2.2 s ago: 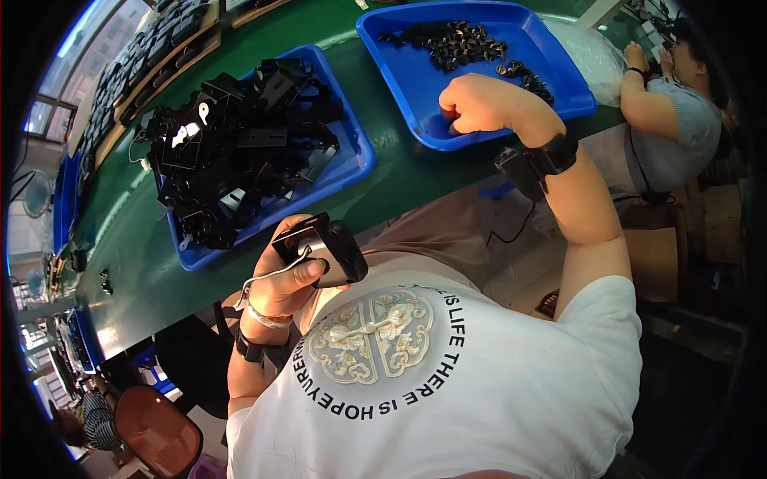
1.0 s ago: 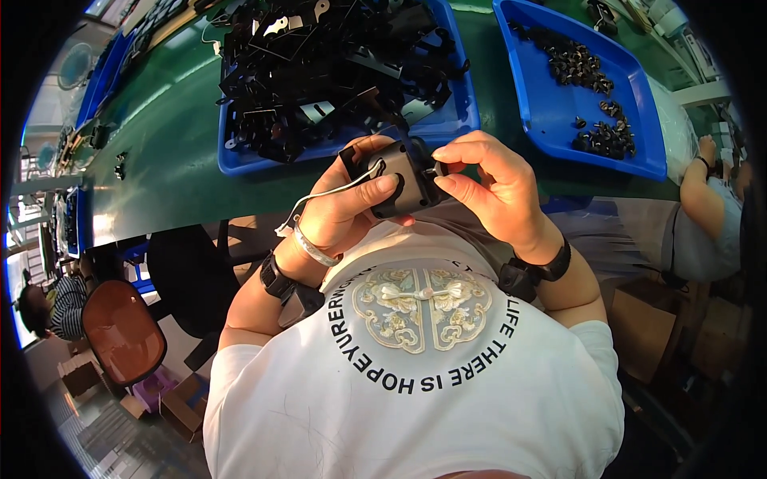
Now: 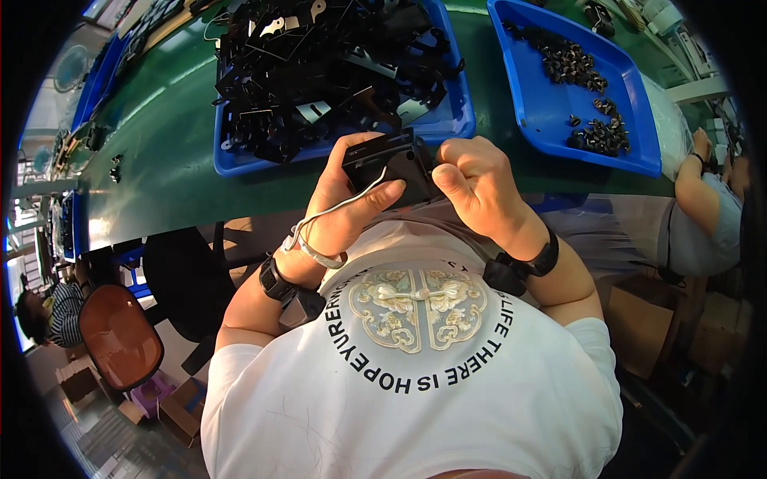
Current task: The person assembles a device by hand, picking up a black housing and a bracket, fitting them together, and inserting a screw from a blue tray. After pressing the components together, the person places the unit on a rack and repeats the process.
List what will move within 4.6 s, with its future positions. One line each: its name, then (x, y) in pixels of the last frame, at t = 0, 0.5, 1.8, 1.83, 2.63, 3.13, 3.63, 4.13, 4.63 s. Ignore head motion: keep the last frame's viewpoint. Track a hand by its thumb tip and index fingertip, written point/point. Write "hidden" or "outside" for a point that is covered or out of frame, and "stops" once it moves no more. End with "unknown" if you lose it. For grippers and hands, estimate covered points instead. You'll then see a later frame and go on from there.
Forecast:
black housing with white cable and bracket: (391, 171) (393, 173) (358, 147) (356, 145) (360, 147) (358, 141) (355, 137) (370, 140) (396, 179)
small black thumb screw: (434, 171) hidden (389, 125) (387, 124) (395, 124) (392, 120) hidden hidden hidden
left hand: (400, 185)/(385, 139) (406, 193)/(385, 141) (373, 162)/(346, 131) (373, 162)/(346, 131) (372, 163)/(346, 127) (377, 154)/(357, 125) (379, 156)/(356, 129) (381, 160)/(356, 130) (398, 192)/(391, 134)
right hand: (427, 167)/(444, 163) (433, 163)/(438, 174) (429, 223)/(399, 168) (427, 209)/(400, 155) (428, 174)/(405, 118) (427, 195)/(403, 122) unknown

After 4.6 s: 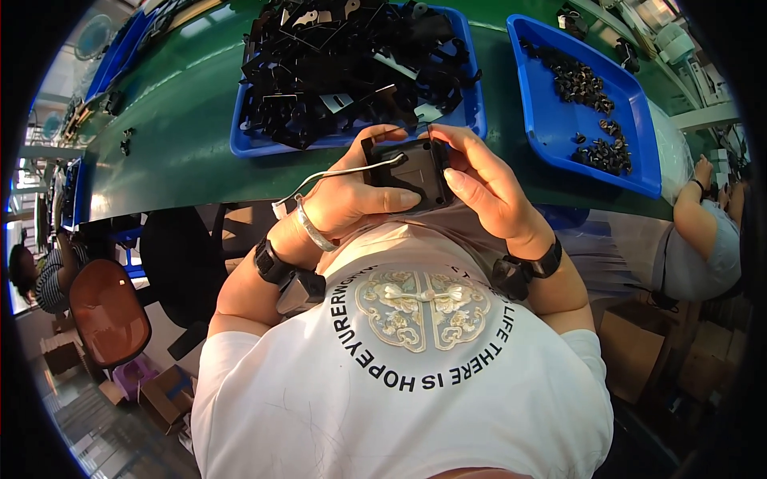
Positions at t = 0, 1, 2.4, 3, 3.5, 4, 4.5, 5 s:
black housing with white cable and bracket: (407, 175) (432, 156) (436, 158) (453, 177) (515, 19) (527, 5) (534, 8) (541, 12)
left hand: (408, 187)/(406, 133) (387, 148)/(404, 126) (390, 150)/(401, 123) (419, 163)/(429, 128) (411, 196)/(435, 143) (411, 231)/(438, 206) (413, 221)/(436, 206) (416, 218)/(440, 203)
right hand: (453, 172)/(434, 128) (475, 153)/(453, 126) (473, 150)/(452, 119) (471, 155)/(450, 142) (539, 18)/(519, 25) (536, 0)/(540, 13) outside outside

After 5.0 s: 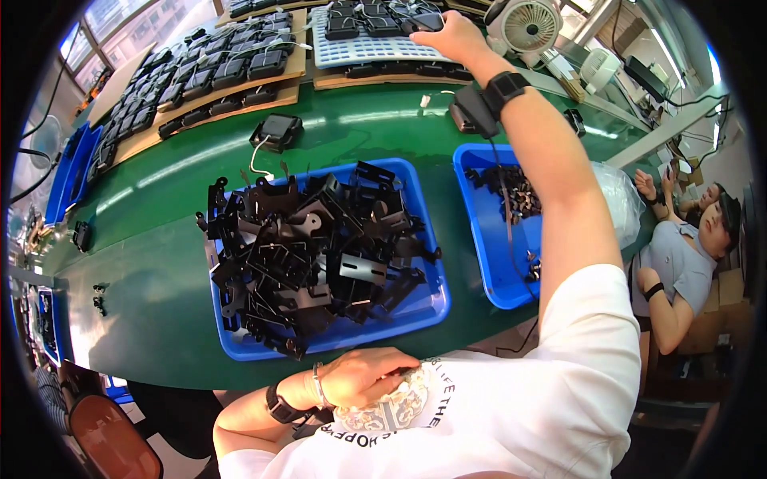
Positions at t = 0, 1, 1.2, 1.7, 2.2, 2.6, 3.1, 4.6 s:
black housing with white cable: (425, 22) (363, 400) (364, 412) (360, 383) (381, 388) (387, 379) (360, 363) (393, 388)
black metal bracket: hidden (412, 264) (415, 259) (434, 344) (421, 381) (421, 364) (379, 372) (404, 409)
left hand: (400, 381)/(417, 363) (350, 398)/(354, 358) (352, 415)/(355, 373) (354, 373)/(350, 335) (380, 380)/(370, 344) (379, 370)/(375, 334) (367, 372)/(326, 320) (397, 403)/(376, 342)
right hand: (419, 41)/(445, 22) (413, 275)/(424, 255) (418, 264)/(428, 261) (430, 336)/(431, 330) (418, 358)/(408, 358) (423, 340)/(411, 337) (392, 354)/(393, 350) (424, 379)/(430, 369)

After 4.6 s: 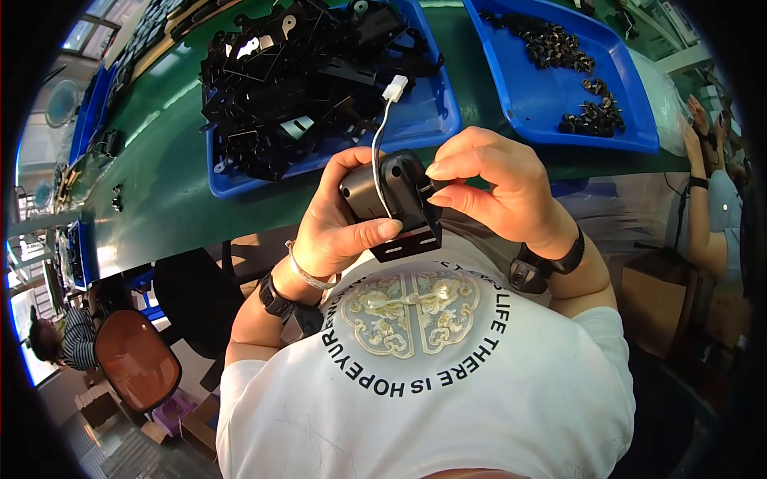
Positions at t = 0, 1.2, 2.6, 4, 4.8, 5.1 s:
black housing with white cable: (386, 194) (388, 186) (382, 180) (395, 176) (374, 163) (366, 161)
black metal bracket: (407, 243) (407, 235) (403, 226) (420, 210) (413, 181) (409, 171)
small black thumb screw: (429, 188) (434, 177) (429, 169) (412, 155) (379, 147) (366, 147)
left hand: (396, 228)/(377, 152) (412, 213)/(379, 153) (414, 211)/(376, 148) (411, 198)/(392, 144) (394, 184)/(364, 135) (387, 184)/(356, 135)
right hand: (435, 200)/(439, 174) (438, 181)/(444, 169) (426, 182)/(441, 174) (422, 197)/(422, 128) (404, 227)/(390, 143) (404, 233)/(388, 145)

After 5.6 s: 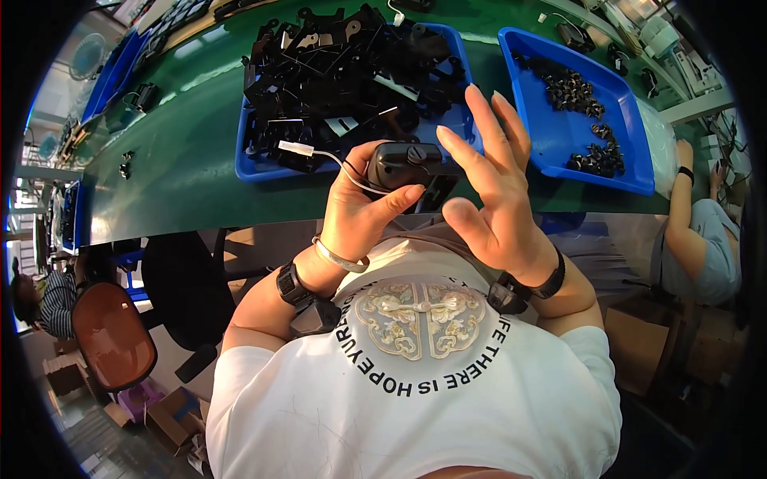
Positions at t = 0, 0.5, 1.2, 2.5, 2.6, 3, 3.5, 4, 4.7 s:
black housing with white cable: (404, 169) (408, 172) (408, 177) (421, 230) (422, 230) (426, 223) (419, 207) (421, 200) (414, 203)
black metal bracket: (436, 192) (443, 195) (431, 213) (418, 202) (418, 203) (421, 189) (412, 174) (412, 166) (405, 168)
small black thumb screw: (416, 154) (423, 160) (428, 168) hidden hidden hidden hidden hidden hidden
small black thumb screw: hidden hidden hidden hidden hidden hidden hidden (582, 132) (451, 208)
left hand: (416, 192)/(394, 147) (423, 199)/(403, 150) (427, 204)/(409, 154) (411, 227)/(418, 186) (410, 226)/(419, 184) (412, 215)/(417, 173) (409, 203)/(413, 162) (413, 203)/(412, 157) (407, 205)/(402, 157)
right hand: (438, 219)/(439, 138) (436, 212)/(448, 143) (440, 180)/(442, 159) (589, 116)/(589, 106) (593, 118)/(592, 107) (591, 126)/(588, 119) (580, 124)/(585, 119) (581, 135)/(581, 129) (453, 217)/(460, 197)

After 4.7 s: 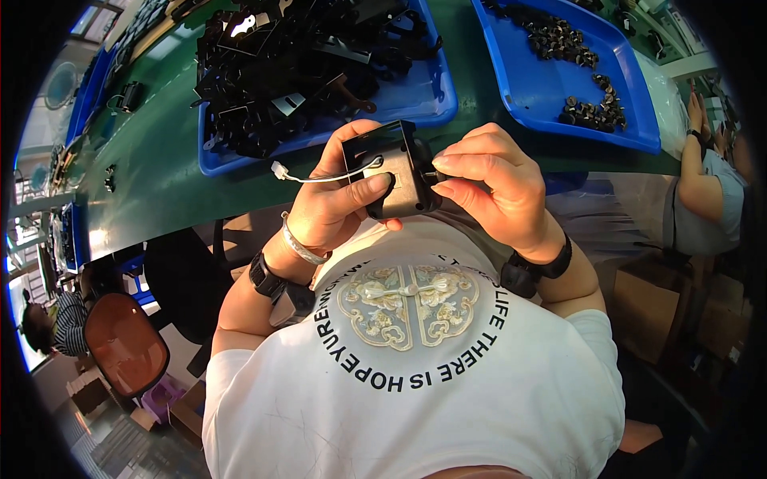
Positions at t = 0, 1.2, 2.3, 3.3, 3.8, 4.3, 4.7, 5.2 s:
black housing with white cable: (393, 172) (386, 156) (383, 156) (379, 152) (356, 132) (346, 129) (349, 131) (337, 125)
black metal bracket: (378, 135) (375, 121) (375, 121) (347, 138) (322, 134) (311, 133) stops
small black thumb screw: (434, 175) (434, 167) (433, 164) (418, 138) (387, 115) (368, 109) (380, 110) hidden
left hand: (383, 177)/(375, 123) (393, 169)/(374, 120) (394, 170)/(374, 123) (386, 167)/(367, 121) (365, 155)/(330, 115) (360, 147)/(319, 113) (360, 147)/(320, 113) (362, 144)/(325, 108)
right hand: (439, 185)/(442, 162) (433, 161)/(450, 159) (425, 162)/(438, 151) (446, 111)/(424, 116) (392, 188)/(392, 102) (404, 245)/(382, 136) (400, 223)/(389, 126) (391, 198)/(398, 90)

